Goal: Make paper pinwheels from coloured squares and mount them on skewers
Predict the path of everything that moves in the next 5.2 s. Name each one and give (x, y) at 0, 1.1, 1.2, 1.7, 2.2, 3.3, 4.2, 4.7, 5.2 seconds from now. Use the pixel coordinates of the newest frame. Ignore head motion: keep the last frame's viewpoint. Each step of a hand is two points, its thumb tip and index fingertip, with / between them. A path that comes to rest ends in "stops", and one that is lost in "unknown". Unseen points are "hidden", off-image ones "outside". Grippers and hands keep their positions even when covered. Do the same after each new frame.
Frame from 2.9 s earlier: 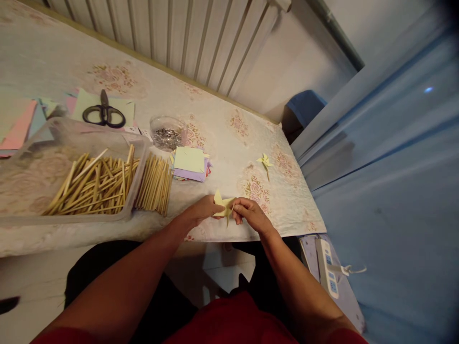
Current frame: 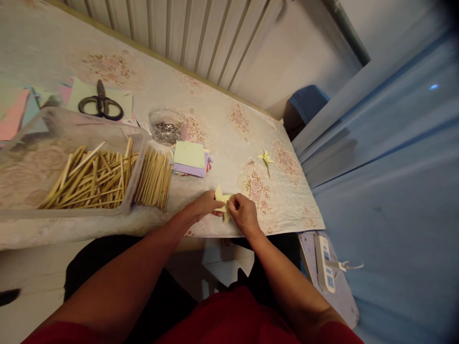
yellow folded paper pinwheel: (224, 203) (224, 209) (224, 209) (226, 200) (223, 190) (215, 190) (212, 189) stops
left hand: (225, 206)/(229, 203) (225, 212)/(229, 209) (225, 213)/(229, 210) (226, 192)/(225, 195) (224, 197)/(225, 193) (213, 193)/(216, 188) (215, 192)/(216, 188) (213, 191)/(215, 186) (213, 189)/(214, 184)
right hand: (232, 202)/(231, 206) (230, 205)/(230, 208) (227, 208)/(229, 211) (231, 202)/(230, 203) (225, 196)/(224, 197) (237, 164)/(238, 164) (163, 136)/(161, 137) (162, 131)/(161, 133) (161, 122)/(160, 126)

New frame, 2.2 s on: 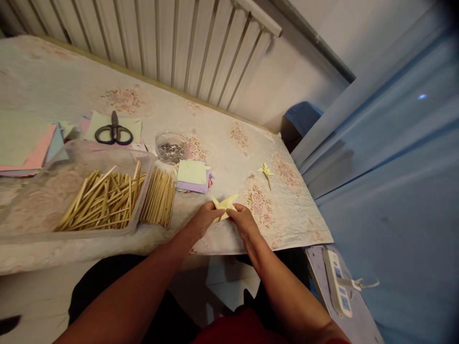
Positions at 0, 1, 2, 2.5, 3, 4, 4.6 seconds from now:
yellow folded paper pinwheel: (225, 205) (217, 205) (214, 205) (214, 204) (214, 203) (214, 194) (214, 194)
left hand: (226, 212)/(227, 208) (215, 209)/(217, 203) (217, 207)/(218, 204) (215, 207)/(217, 201) (215, 205)/(216, 200) (215, 197)/(215, 192) (214, 196)/(215, 192)
right hand: (227, 211)/(226, 212) (237, 180)/(238, 179) (169, 156)/(166, 157) (167, 152)/(167, 154) (166, 145)/(165, 147) (230, 216)/(227, 220) (230, 213)/(229, 217)

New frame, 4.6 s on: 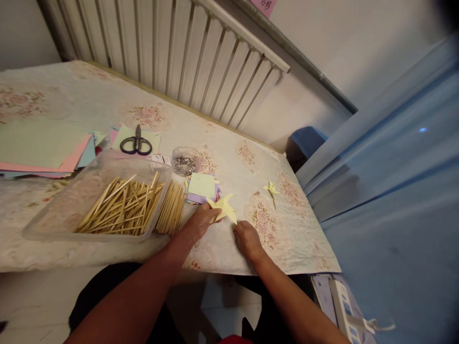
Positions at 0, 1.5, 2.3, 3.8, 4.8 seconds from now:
right hand: (236, 229)/(235, 233) (236, 228)/(235, 230) (238, 229)/(237, 230) (229, 216)/(225, 216) (229, 216)/(225, 219)

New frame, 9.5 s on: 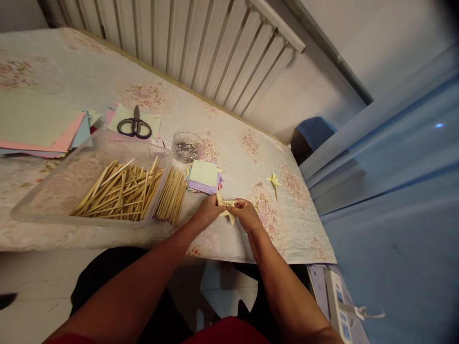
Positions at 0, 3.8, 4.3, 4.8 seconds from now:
yellow folded paper pinwheel: (227, 207) (215, 209) (217, 230) (241, 271)
bamboo skewer: hidden (228, 223) (259, 257) (271, 282)
left hand: (226, 207)/(226, 204) (230, 212)/(229, 214) (222, 233)/(216, 233) (253, 277)/(237, 270)
right hand: (226, 207)/(225, 205) (228, 221)/(222, 212) (257, 252)/(251, 242) (270, 279)/(261, 264)

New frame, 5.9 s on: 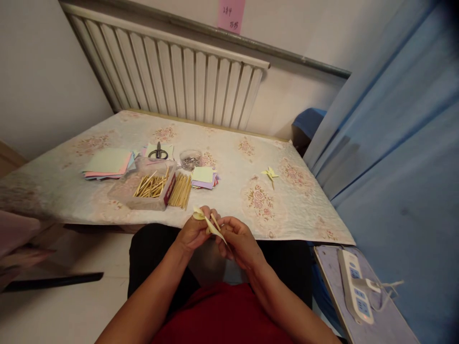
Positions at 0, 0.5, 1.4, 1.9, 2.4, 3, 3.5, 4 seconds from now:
bamboo skewer: (218, 226) (217, 226) (216, 226) (216, 225) (216, 226) (218, 230) (223, 223) (235, 224)
right hand: (218, 230)/(217, 225) (217, 229)/(216, 227) (216, 228)/(216, 227) (215, 230)/(216, 227) (216, 230)/(216, 227) (216, 234)/(215, 232) (224, 226)/(223, 223) (235, 219)/(234, 215)

